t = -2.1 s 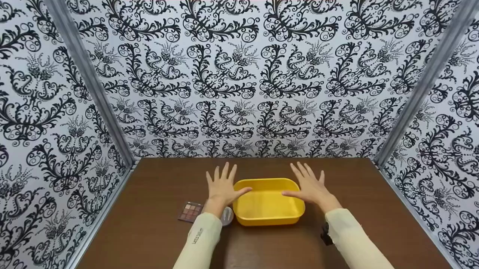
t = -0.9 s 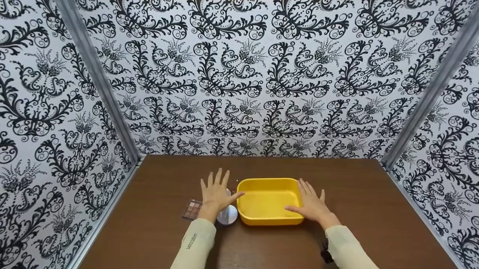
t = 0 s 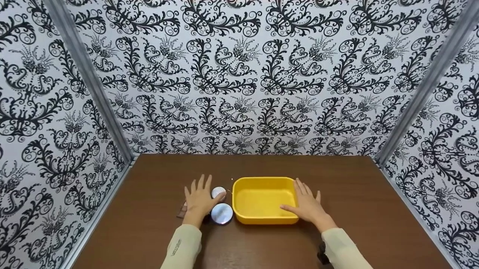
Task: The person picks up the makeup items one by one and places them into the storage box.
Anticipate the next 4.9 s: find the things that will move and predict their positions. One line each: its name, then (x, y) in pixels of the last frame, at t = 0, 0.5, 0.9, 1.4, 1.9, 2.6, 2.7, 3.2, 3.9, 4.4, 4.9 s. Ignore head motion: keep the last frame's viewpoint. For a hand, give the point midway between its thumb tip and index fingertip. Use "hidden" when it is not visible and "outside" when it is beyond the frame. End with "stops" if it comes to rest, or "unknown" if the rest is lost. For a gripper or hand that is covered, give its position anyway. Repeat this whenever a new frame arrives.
small white cream jar: (219, 193) (219, 193) (219, 193) (219, 193) (221, 193) (221, 186) (221, 184) (232, 177) (252, 179) (264, 183) (274, 188)
left hand: (219, 186) (221, 190) (222, 193) (223, 195) (223, 195) (223, 188) (224, 185) (234, 178) (256, 181) (267, 185) (277, 191)

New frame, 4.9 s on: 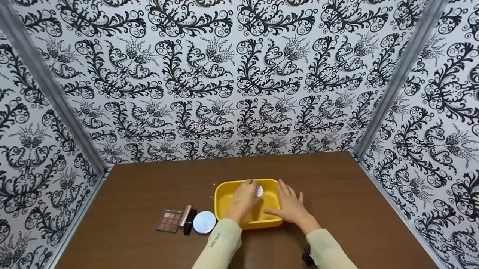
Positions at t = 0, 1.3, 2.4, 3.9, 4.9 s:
small white cream jar: (257, 191) (270, 197) stops
left hand: (260, 194) (272, 198) (271, 196) (213, 199) (217, 220)

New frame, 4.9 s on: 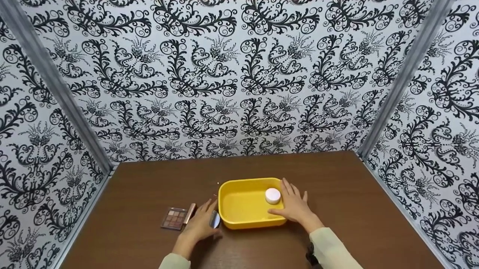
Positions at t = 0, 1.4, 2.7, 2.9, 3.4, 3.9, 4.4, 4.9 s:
round silver compact: (210, 220) (211, 223) (207, 213) (206, 208) (210, 198) (218, 193) (226, 190) (233, 190)
left hand: (221, 218) (217, 224) (212, 215) (211, 211) (213, 199) (221, 194) (230, 192) (236, 192)

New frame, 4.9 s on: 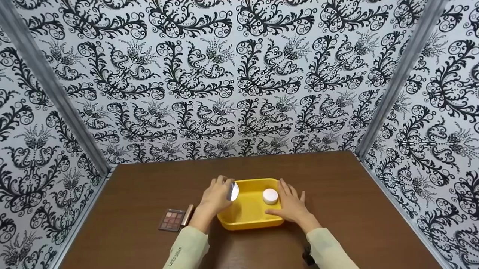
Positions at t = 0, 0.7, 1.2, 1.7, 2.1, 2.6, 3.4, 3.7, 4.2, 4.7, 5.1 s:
round silver compact: (231, 191) (240, 193) (247, 195) (252, 198) stops
left hand: (234, 193) (244, 193) (252, 197) (258, 200) (258, 201) (257, 201) (260, 204) (259, 203) (259, 194) (252, 189) (241, 186)

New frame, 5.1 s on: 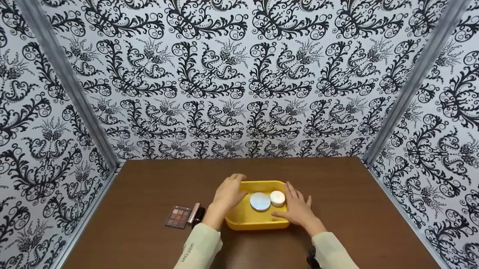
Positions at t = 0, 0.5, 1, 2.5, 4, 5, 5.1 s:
black lipstick tube: (198, 218) hidden hidden (203, 218) (211, 205) (224, 195) (226, 194)
left hand: (248, 187) (226, 189) (208, 199) (203, 214) (211, 206) (224, 196) (226, 195)

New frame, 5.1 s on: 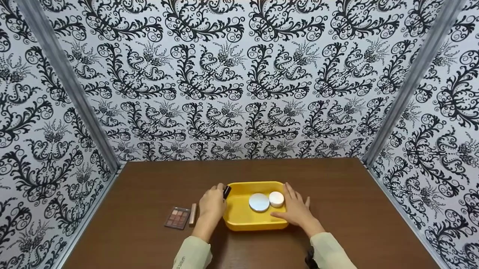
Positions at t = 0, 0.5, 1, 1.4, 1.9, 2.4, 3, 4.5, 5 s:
black lipstick tube: (225, 194) (233, 195) (243, 199) (252, 209) (260, 216) (267, 219) hidden hidden hidden
left hand: (225, 196) (234, 196) (243, 201) (254, 211) (260, 219) (265, 220) (261, 213) (218, 206) (206, 209)

